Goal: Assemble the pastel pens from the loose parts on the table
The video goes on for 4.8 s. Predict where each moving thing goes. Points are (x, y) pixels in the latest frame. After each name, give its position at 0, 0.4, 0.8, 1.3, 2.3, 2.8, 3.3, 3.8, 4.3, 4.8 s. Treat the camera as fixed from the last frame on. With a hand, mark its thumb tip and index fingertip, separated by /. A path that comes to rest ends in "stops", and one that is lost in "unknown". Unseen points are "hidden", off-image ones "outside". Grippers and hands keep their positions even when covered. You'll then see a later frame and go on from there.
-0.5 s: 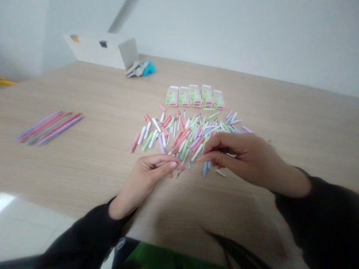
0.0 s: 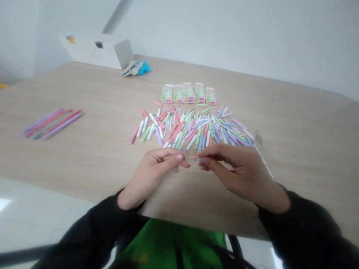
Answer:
pink pen barrel: hidden hidden hidden hidden hidden hidden hidden hidden (176, 135) (206, 151)
thin pink pen plunger: (194, 157) (197, 158) (201, 159) (200, 159) (213, 155) (212, 156) (216, 148) (215, 148) (214, 148) (234, 139)
left hand: (185, 156)/(187, 161) (194, 157)/(194, 165) (200, 154)/(199, 170) (206, 164)/(196, 177) (189, 145)/(180, 150) (179, 132)/(171, 136) (176, 132)/(172, 132) (182, 140)/(176, 143) (178, 136)/(174, 141) (209, 154)/(204, 157)
right hand: (204, 160)/(197, 160) (210, 162)/(203, 162) (211, 162)/(205, 164) (201, 160)/(200, 163) (216, 149)/(212, 157) (215, 149)/(212, 156) (221, 142)/(215, 149) (217, 143)/(213, 149) (216, 144)/(213, 149) (240, 136)/(235, 140)

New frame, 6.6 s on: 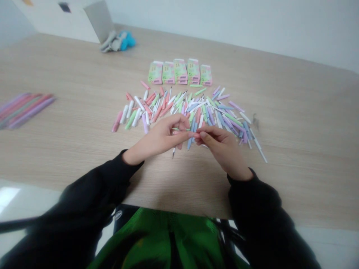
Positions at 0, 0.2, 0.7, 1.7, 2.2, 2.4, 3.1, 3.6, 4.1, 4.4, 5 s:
pink pen barrel: (190, 134) (187, 131) (182, 125) (122, 94) (111, 115) (105, 124) stops
left hand: (197, 137)/(189, 134) (192, 132)/(187, 132) (183, 122)/(179, 125) (124, 97)/(122, 100) unknown
right hand: (199, 133)/(196, 131) (196, 133)/(193, 132) (199, 137)/(195, 131) (200, 136)/(200, 131) (197, 137)/(195, 135) (194, 139)/(192, 139) (197, 137)/(190, 144) (197, 137)/(197, 143) (196, 138)/(196, 143) (197, 138)/(197, 144) (189, 146)/(193, 145)

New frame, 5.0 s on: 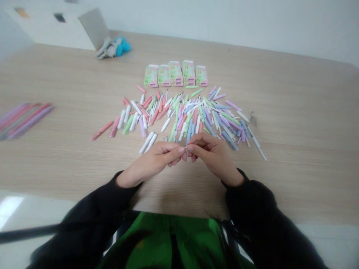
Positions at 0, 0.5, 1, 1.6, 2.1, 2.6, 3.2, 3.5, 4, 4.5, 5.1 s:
pink pen barrel: hidden hidden (152, 118) (175, 116) (196, 141) (193, 143) (182, 131) (186, 133) (180, 135) (166, 126) (160, 124)
thin pink pen plunger: (186, 149) (185, 150) (188, 148) (207, 131) (209, 130) (207, 130) hidden hidden hidden hidden hidden
left hand: (187, 148)/(184, 163) (189, 156)/(182, 165) (154, 115)/(150, 122) (173, 123)/(169, 123) (193, 147)/(197, 147) (193, 146)/(198, 147) (178, 125)/(189, 131) (180, 122)/(190, 134) (172, 107)/(181, 134) (155, 99)/(165, 127) (153, 109)/(159, 123)
right hand: (185, 148)/(189, 147) (186, 149)/(187, 147) (188, 147)/(186, 146) (207, 130)/(207, 126) (209, 129)/(213, 126) (209, 126)/(212, 125) (197, 139)/(192, 130) (191, 141)/(185, 136) (185, 143)/(182, 144) (196, 138)/(191, 135) (197, 137)/(193, 135)

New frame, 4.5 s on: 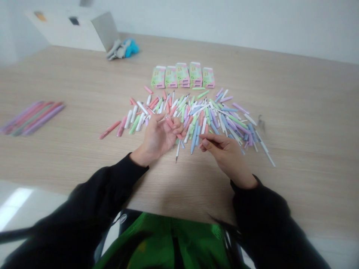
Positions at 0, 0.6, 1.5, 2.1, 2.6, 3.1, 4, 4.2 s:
pink pen barrel: (173, 128) (166, 125) (158, 117) stops
left hand: (163, 101)/(172, 128) (160, 110)/(165, 124) (166, 108)/(165, 128) (168, 115)/(167, 131) (168, 109)/(165, 130) (168, 115)/(163, 132) (155, 106)/(156, 126) (160, 112)/(158, 129)
right hand: (202, 140)/(197, 138) (204, 140)/(199, 137) (203, 141)/(200, 138) (203, 141)/(199, 139) (205, 140)/(203, 138) (204, 143)/(200, 141) (203, 146)/(202, 145) (202, 147)/(201, 145)

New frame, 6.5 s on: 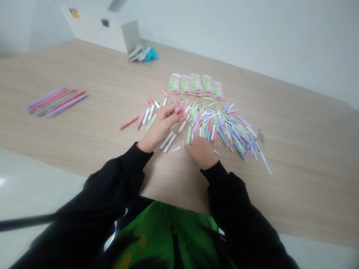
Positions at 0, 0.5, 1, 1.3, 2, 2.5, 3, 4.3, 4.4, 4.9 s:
pink pen barrel: (176, 111) (190, 128) (195, 135) (194, 135) (194, 136) (194, 136) (193, 136) (189, 137) stops
white pen refill: (191, 140) (234, 110) (238, 124) (233, 127) (231, 128) (224, 129) (210, 124) (203, 120) stops
left hand: (181, 118)/(175, 120) (196, 130)/(190, 135) (201, 138)/(197, 141) (201, 138)/(196, 142) (202, 139)/(194, 143) (202, 139)/(196, 144) (196, 136)/(189, 143) (191, 134)/(184, 143) (192, 135)/(184, 143) (194, 130)/(183, 139)
right hand: (189, 143)/(189, 146) (225, 118)/(221, 129) (225, 120)/(216, 135) (219, 124)/(209, 136) (216, 126)/(207, 139) (210, 126)/(204, 141) (201, 123)/(200, 137) (191, 121)/(196, 134) (192, 120)/(196, 134) (190, 123)/(193, 136)

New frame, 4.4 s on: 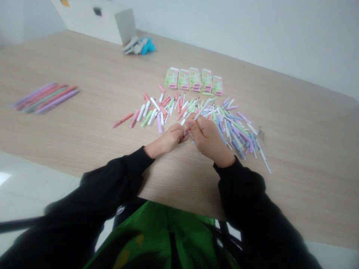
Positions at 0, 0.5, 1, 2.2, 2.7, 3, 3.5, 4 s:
pink pen barrel: (185, 134) (185, 133) (185, 128) (186, 131) (187, 130) (176, 121) (175, 123) (179, 125)
white pen refill: (197, 117) (197, 119) (219, 114) (214, 122) (214, 123) (202, 129) (201, 134) (202, 136)
left hand: (189, 132)/(180, 141) (190, 127)/(178, 136) (185, 130)/(181, 134) (200, 138)/(196, 140) (201, 135)/(197, 140) (181, 99)/(182, 122) (181, 104)/(182, 117) (198, 130)/(189, 135)
right hand: (185, 117)/(191, 132) (184, 120)/(189, 134) (207, 112)/(202, 125) (209, 113)/(208, 129) (204, 119)/(207, 134) (198, 133)/(208, 143) (210, 125)/(203, 127) (208, 125)/(207, 118)

